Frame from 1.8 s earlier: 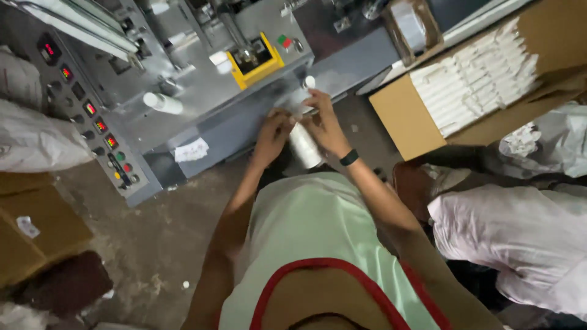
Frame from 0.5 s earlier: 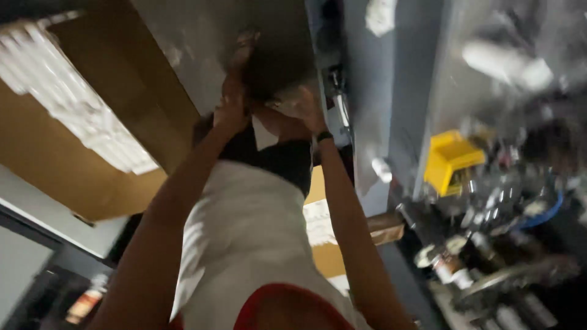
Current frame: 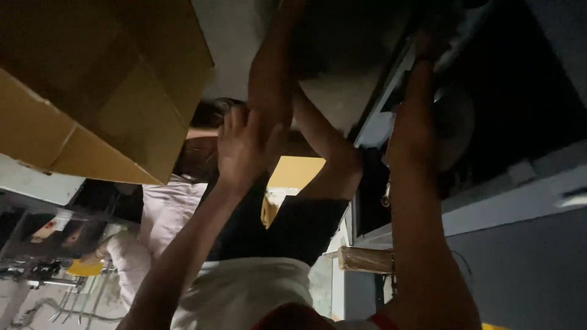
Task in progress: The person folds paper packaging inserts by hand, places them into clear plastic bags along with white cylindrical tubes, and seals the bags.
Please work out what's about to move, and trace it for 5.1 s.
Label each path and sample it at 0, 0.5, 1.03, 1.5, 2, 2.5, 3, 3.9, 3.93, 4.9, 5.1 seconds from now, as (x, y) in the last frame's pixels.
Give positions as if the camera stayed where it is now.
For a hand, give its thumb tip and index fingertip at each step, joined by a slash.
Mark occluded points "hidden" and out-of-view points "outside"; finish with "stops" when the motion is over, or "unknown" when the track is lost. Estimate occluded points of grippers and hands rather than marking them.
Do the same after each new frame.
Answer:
clear plastic bag: hidden (430, 124) outside outside outside outside outside outside outside outside outside
short stack of white paper cups: (409, 244) (409, 244) (409, 244) (409, 244) (409, 244) (409, 244) (409, 244) (400, 244) (402, 243) outside hidden
stack of white paper cups: hidden hidden hidden hidden hidden outside outside (404, 272) (404, 272) outside outside
left hand: (277, 130)/(256, 113) (324, 131)/(300, 82) outside outside outside outside outside outside outside outside outside
right hand: (407, 41)/(393, 42) (442, 134)/(421, 122) outside outside outside outside outside (405, 285)/(418, 288) (405, 283)/(418, 288) outside outside

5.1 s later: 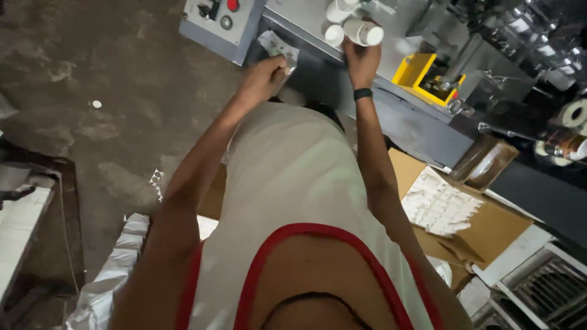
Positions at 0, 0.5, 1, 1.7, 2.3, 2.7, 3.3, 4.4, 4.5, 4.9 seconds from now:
clear plastic bag: (287, 72) hidden hidden (329, 70) (353, 84) (339, 89) (382, 109) (403, 110) (382, 110) (362, 90)
stack of white paper cups: (363, 33) (365, 19) (378, 16) (384, 13) (366, 23) stops
white paper cup: (334, 35) (335, 35) (327, 46) (335, 34) (377, 50) (386, 115) (405, 115) stops
left hand: (287, 70)/(284, 70) (323, 63)/(324, 57) (324, 68)/(324, 62) (338, 55)/(333, 54) (351, 63)/(358, 64) (340, 86)/(337, 84) (390, 99)/(383, 102) (406, 96)/(400, 94) (390, 90)/(387, 84) (357, 84)/(352, 85)
right hand: (347, 39)/(363, 23) (347, 33)/(364, 12) (363, 27)/(387, 0) (369, 23)/outside (377, 55)/(377, 39) (382, 112)/(391, 110) (398, 120)/(398, 120) (410, 98)/(405, 96) (397, 101)/(390, 101) (362, 102)/(357, 95)

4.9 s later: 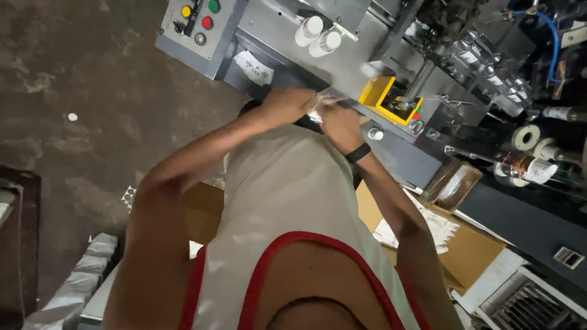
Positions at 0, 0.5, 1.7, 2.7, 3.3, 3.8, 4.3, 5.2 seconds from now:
clear plastic bag: (324, 105) (330, 64) (407, 188) hidden hidden hidden hidden hidden
stack of white paper cups: (325, 44) (330, 57) (397, 185) hidden hidden hidden hidden hidden
white paper cup: (375, 134) (375, 134) (375, 134) (375, 134) (372, 140) (467, 178) hidden hidden
stack of white paper cups: hidden hidden hidden (538, 179) outside (491, 176) (462, 178) (411, 133)
clear plastic bag: hidden hidden hidden hidden hidden (470, 225) (445, 204) (395, 157)
left hand: (317, 99)/(314, 100) (311, 80)/(321, 69) (421, 163)/(421, 150) (369, 151)/(368, 145) (370, 147)/(379, 135) (461, 164)/(464, 170) (461, 177)/(451, 159) (380, 144)/(373, 147)
right hand: (324, 116)/(319, 109) (332, 70)/(341, 54) (437, 178)/(445, 171) (523, 179)/(543, 173) (579, 197)/outside (492, 191)/(518, 179) (449, 190)/(466, 177) (405, 136)/(416, 130)

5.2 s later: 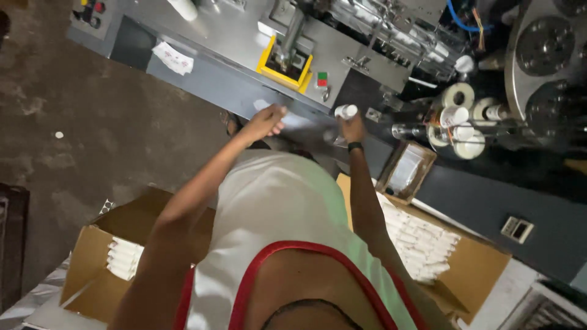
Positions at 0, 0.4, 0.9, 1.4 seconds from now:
clear plastic bag: (307, 126) (277, 128) (344, 158) hidden
left hand: (282, 109)/(286, 117) (274, 129)/(269, 122) (321, 164)/(329, 161) (359, 89)/(365, 83)
right hand: (340, 115)/(352, 109) (343, 116)/(356, 116) (348, 156)/(350, 157) (332, 248)/(331, 246)

